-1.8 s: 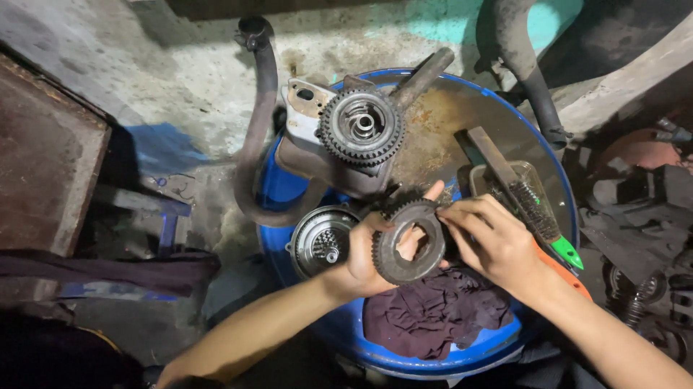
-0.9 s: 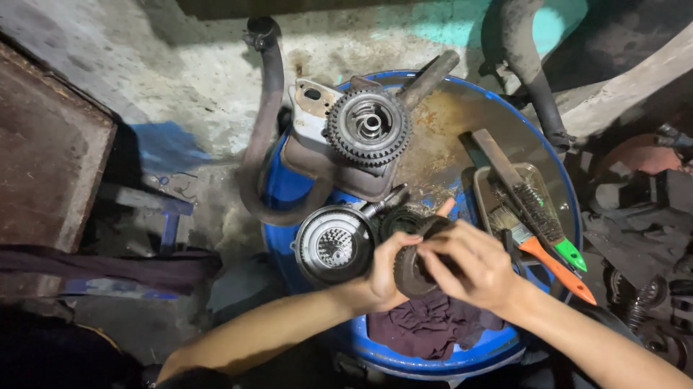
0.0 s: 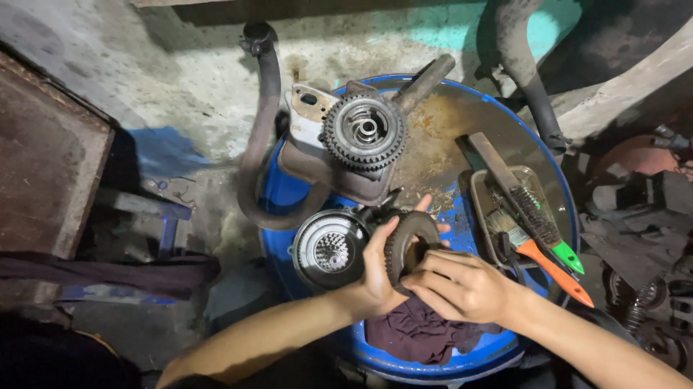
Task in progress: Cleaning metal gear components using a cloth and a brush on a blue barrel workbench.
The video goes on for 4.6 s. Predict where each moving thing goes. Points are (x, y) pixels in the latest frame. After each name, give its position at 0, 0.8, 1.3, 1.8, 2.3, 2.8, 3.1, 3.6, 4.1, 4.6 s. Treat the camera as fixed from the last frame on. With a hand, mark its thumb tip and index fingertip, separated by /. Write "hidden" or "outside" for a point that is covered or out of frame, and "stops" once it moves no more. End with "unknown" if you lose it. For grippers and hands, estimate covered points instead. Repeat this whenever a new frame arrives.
toothed metal ring gear: (412, 251) (405, 237) (416, 259) (417, 251) (428, 223) (430, 255) (418, 234) (412, 235) stops
left hand: (394, 219)/(427, 197) (389, 215)/(415, 184) (413, 233)/(438, 224) (397, 204)/(408, 222) (388, 190)/(414, 205) (424, 216)/(448, 226) (401, 199)/(434, 192) (391, 199)/(435, 196) (380, 199)/(428, 182) (383, 204)/(427, 185)
right hand: (412, 281)/(407, 279) (423, 266)/(425, 271) (421, 240)/(422, 241) (476, 263)/(475, 268) (450, 236)/(452, 225) (453, 223)/(445, 212) (471, 210)/(456, 189) (452, 222)/(440, 222) (452, 236)/(444, 237) (451, 223)/(446, 225)

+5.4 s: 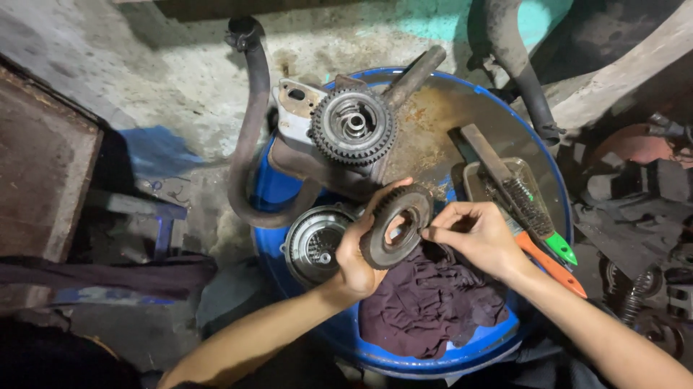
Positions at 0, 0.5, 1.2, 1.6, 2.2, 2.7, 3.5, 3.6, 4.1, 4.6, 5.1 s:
toothed metal ring gear: (397, 226) (399, 228) (394, 227) (399, 223) (402, 226) (404, 231) (409, 234) (408, 232) (405, 233) (410, 238) (409, 238)
left hand: (374, 212)/(406, 176) (377, 217)/(408, 178) (373, 209)/(403, 180) (370, 204)/(412, 175) (373, 200)/(419, 178) (378, 207)/(425, 187) (396, 202)/(434, 207) (393, 196)/(431, 202) (390, 191)/(433, 201) (389, 192)/(432, 208) (392, 189)/(429, 209)
right hand: (424, 235)/(428, 229) (429, 220)/(433, 217) (429, 224)/(431, 218) (429, 215)/(433, 212) (436, 225)/(430, 226) (440, 219)/(440, 211) (430, 221)/(422, 212) (429, 224)/(420, 204) (428, 216)/(430, 214) (430, 208)/(439, 225) (431, 207)/(433, 220)

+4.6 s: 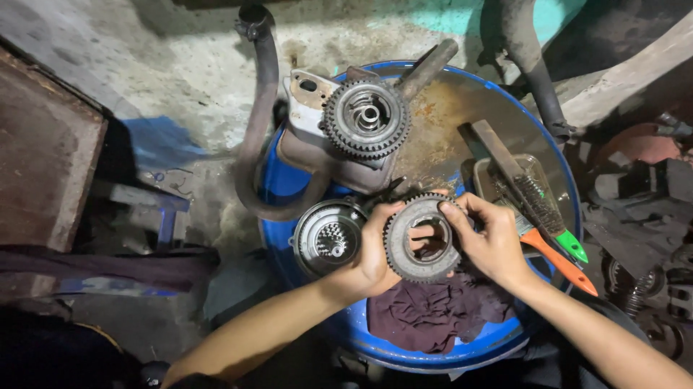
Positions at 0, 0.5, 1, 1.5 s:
right hand: (444, 208)/(452, 224) (445, 206)/(446, 219) (447, 205)/(442, 215) (439, 215)/(428, 205)

